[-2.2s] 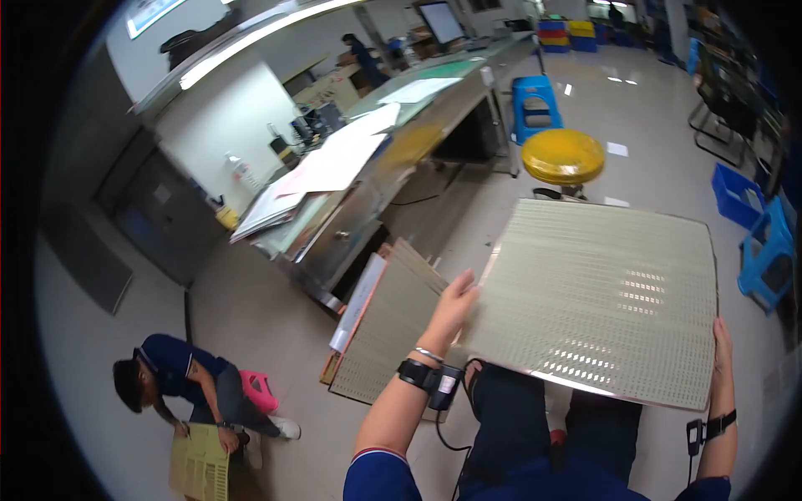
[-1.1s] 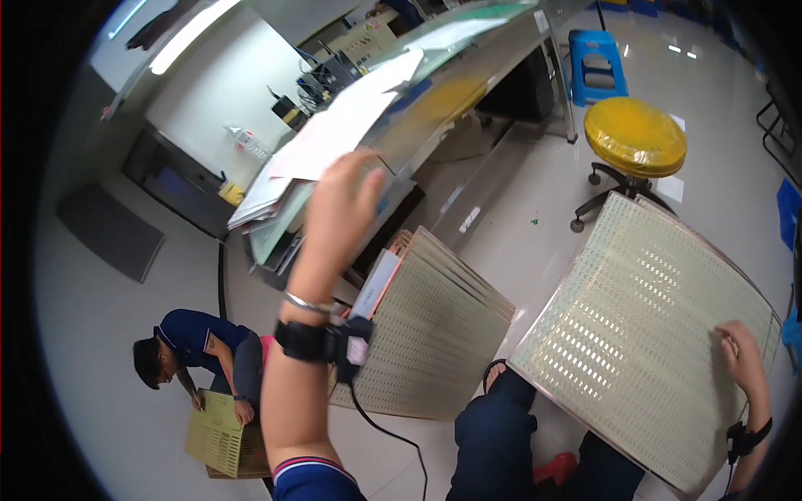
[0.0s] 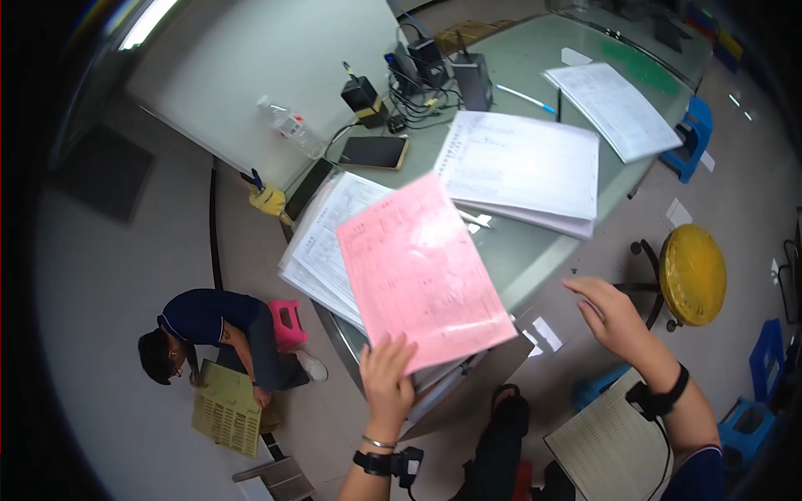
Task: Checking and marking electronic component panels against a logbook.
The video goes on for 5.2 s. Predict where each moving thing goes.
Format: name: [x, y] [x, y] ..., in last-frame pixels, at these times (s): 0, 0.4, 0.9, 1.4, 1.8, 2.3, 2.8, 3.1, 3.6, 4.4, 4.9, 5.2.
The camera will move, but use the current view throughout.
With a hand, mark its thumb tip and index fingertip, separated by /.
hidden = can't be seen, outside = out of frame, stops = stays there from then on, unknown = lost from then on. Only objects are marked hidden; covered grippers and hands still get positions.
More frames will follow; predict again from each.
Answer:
pale green copper-edged circuit panel: [610, 445] [610, 445] [610, 445] [610, 445] [610, 445] [610, 445] [610, 445] [610, 445] [627, 438] [627, 465] [634, 484] [634, 484]
pink form in plastic sleeve: [420, 276] [415, 265] [405, 268] [412, 268] [410, 268] [408, 262] [432, 276] [432, 276] [432, 276] [432, 276] hidden hidden
white pen: hidden hidden hidden hidden [415, 127] [430, 129] [694, 252] [717, 402] [693, 440] outside outside outside
left hand: [400, 374]/[413, 347] [419, 375]/[425, 348] [416, 374]/[414, 352] [451, 378]/[436, 354] [450, 377]/[434, 353] [443, 378]/[431, 349] [445, 390]/[428, 369] [539, 417]/[542, 409] [566, 407]/[563, 407] [589, 485]/[613, 479] [581, 489]/[605, 490] [588, 500]/outside
right hand: [583, 307]/[571, 283] [458, 186]/[446, 169] [473, 194]/[469, 184] [425, 133]/[411, 134] [423, 139]/[419, 136] [472, 140]/[478, 133] [654, 281]/[652, 278] [694, 394]/[694, 390] [686, 428]/[683, 422] outside outside outside

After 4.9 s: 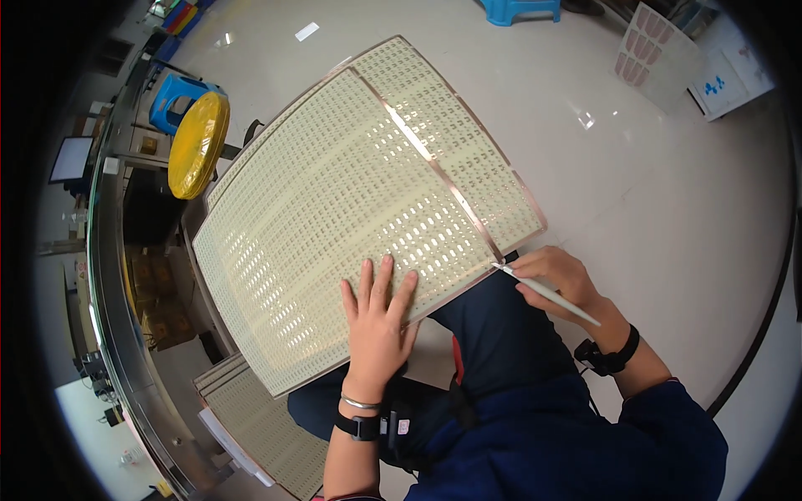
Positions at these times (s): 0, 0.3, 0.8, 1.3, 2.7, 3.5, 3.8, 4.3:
pale green copper-edged circuit panel: [345, 232] [346, 231] [347, 230] [346, 230] [310, 218] [310, 207] hidden hidden
white pen: [549, 294] [543, 307] [541, 313] [543, 308] [513, 222] stops
left hand: [414, 321]/[418, 273] [449, 304]/[464, 266] [435, 297]/[464, 266] [435, 298]/[464, 266] [412, 271]/[416, 233] [411, 273]/[417, 237] unknown
right hand: [521, 287]/[524, 275] [514, 296]/[517, 285] [514, 296]/[519, 288] [514, 292]/[518, 282] [470, 233]/[477, 226] stops

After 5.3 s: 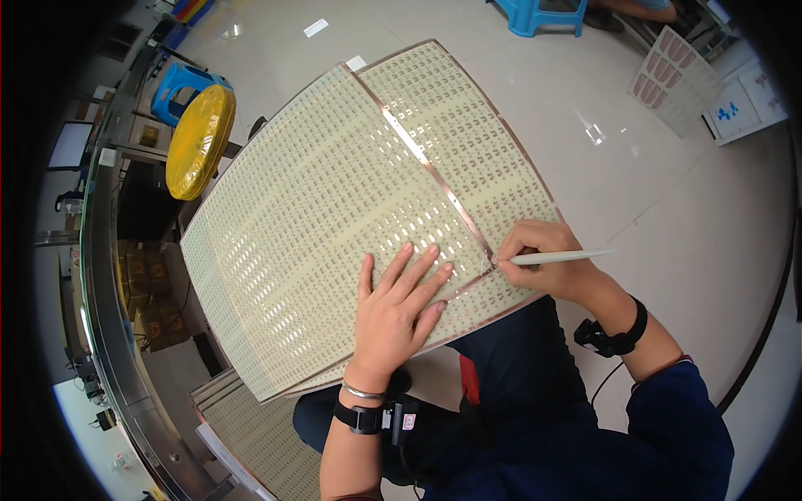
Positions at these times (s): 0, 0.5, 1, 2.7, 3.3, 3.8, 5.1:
pale green copper-edged circuit panel: [330, 232] hidden hidden hidden [328, 233] [328, 233] [313, 242]
white pen: [554, 257] [555, 254] [551, 254] [549, 246] [549, 239] [549, 242] [553, 224]
right hand: [506, 262]/[515, 258] [504, 261]/[514, 259] [505, 259]/[513, 257] [498, 250]/[505, 245] [501, 250]/[507, 246] [499, 249]/[506, 246] [500, 232]/[503, 230]

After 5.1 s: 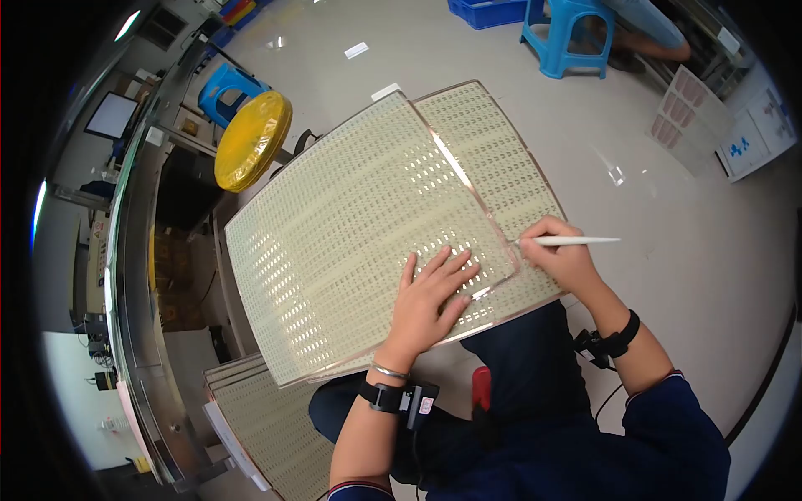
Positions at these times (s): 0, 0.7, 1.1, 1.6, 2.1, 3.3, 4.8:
pale green copper-edged circuit panel: [363, 238] [357, 246] [361, 241] [365, 235] [339, 257] [324, 379] [446, 372]
white pen: [566, 240] [555, 231] [557, 230] [556, 234] [579, 218] [616, 266] hidden
left hand: [463, 300]/[472, 269] [459, 282]/[462, 250] unknown
right hand: [523, 245]/[525, 244] [520, 239]/[523, 237] [519, 241]/[524, 241] [519, 241]/[523, 243] [528, 213]/[523, 216] [565, 232]/[550, 237] [677, 139]/[626, 142]

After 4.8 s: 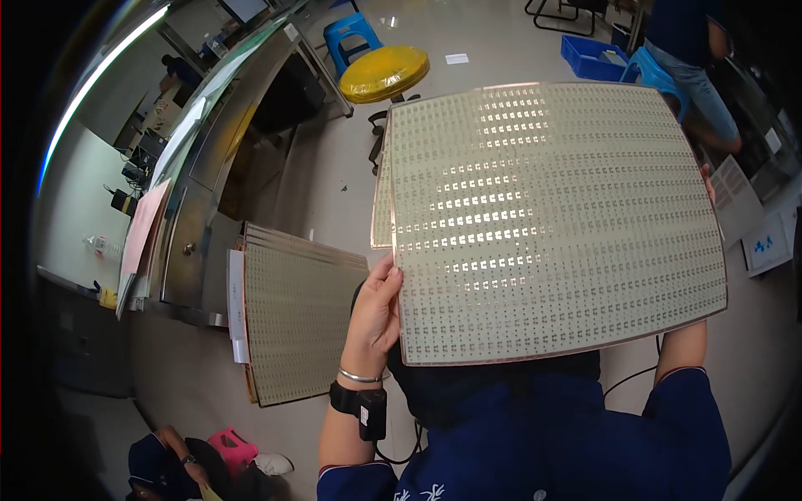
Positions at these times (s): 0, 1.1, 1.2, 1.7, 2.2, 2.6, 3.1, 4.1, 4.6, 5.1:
pale green copper-edged circuit panel: [551, 219] [598, 174] [607, 170] [382, 292] [278, 336] [293, 306] stops
pale green copper-edged circuit panel: [381, 200] [381, 200] [381, 200] [381, 200] [381, 200] [381, 200] [486, 164] [490, 168] [484, 196] [503, 174]
white pen: hidden hidden hidden [555, 154] [367, 291] [556, 195] [622, 227] [631, 228] [667, 204] [681, 222]
left hand: [398, 267]/[410, 250] [369, 296]/[372, 280] [364, 303]/[367, 285] [362, 343]/[353, 335] [370, 385]/[372, 373] [346, 346]/[350, 336] [382, 232]/[384, 232] [369, 255]/[368, 241] [374, 326]/[370, 311] [372, 332]/[371, 320]
right hand: [701, 168]/[670, 166] [703, 164]/[690, 142] [705, 158]/[689, 134] [491, 170]/[473, 164] [346, 296]/[346, 279] [526, 183]/[517, 175] [618, 209]/[622, 191] [623, 208]/[623, 191] [644, 181]/[633, 178] [658, 186]/[648, 182]

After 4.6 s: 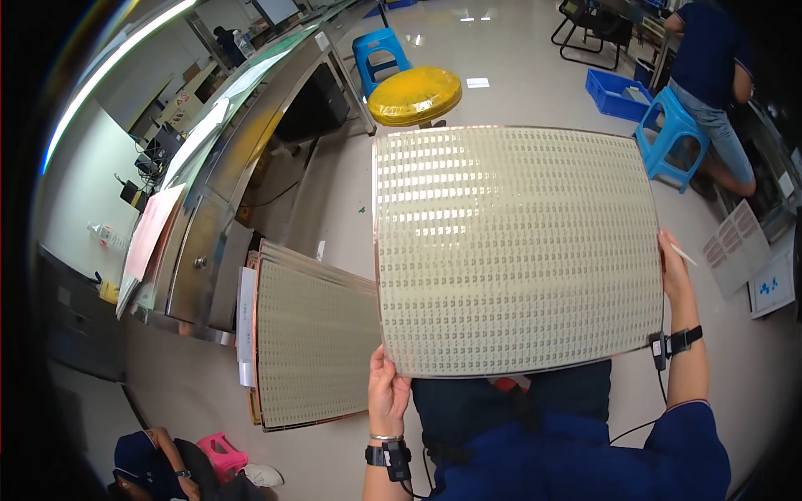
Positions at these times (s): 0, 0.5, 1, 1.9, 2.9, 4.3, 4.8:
pale green copper-edged circuit panel: [520, 250] [528, 238] [533, 234] [550, 280] [540, 276] [505, 287] [540, 291]
white pen: [682, 253] [695, 274] [696, 279] hidden [690, 263] [644, 309] [652, 276]
left hand: [387, 362]/[384, 346] [382, 366]/[382, 353] [352, 278]/[353, 265] [388, 316]/[398, 293] [353, 325]/[355, 310] [342, 338]/[344, 326] [419, 292]/[422, 261]
right hand: [661, 230]/[651, 226] [676, 238]/[667, 233] [678, 238]/[668, 233] [712, 233]/[682, 207] [667, 221]/[653, 209] [627, 289]/[623, 281] [634, 252]/[630, 241]

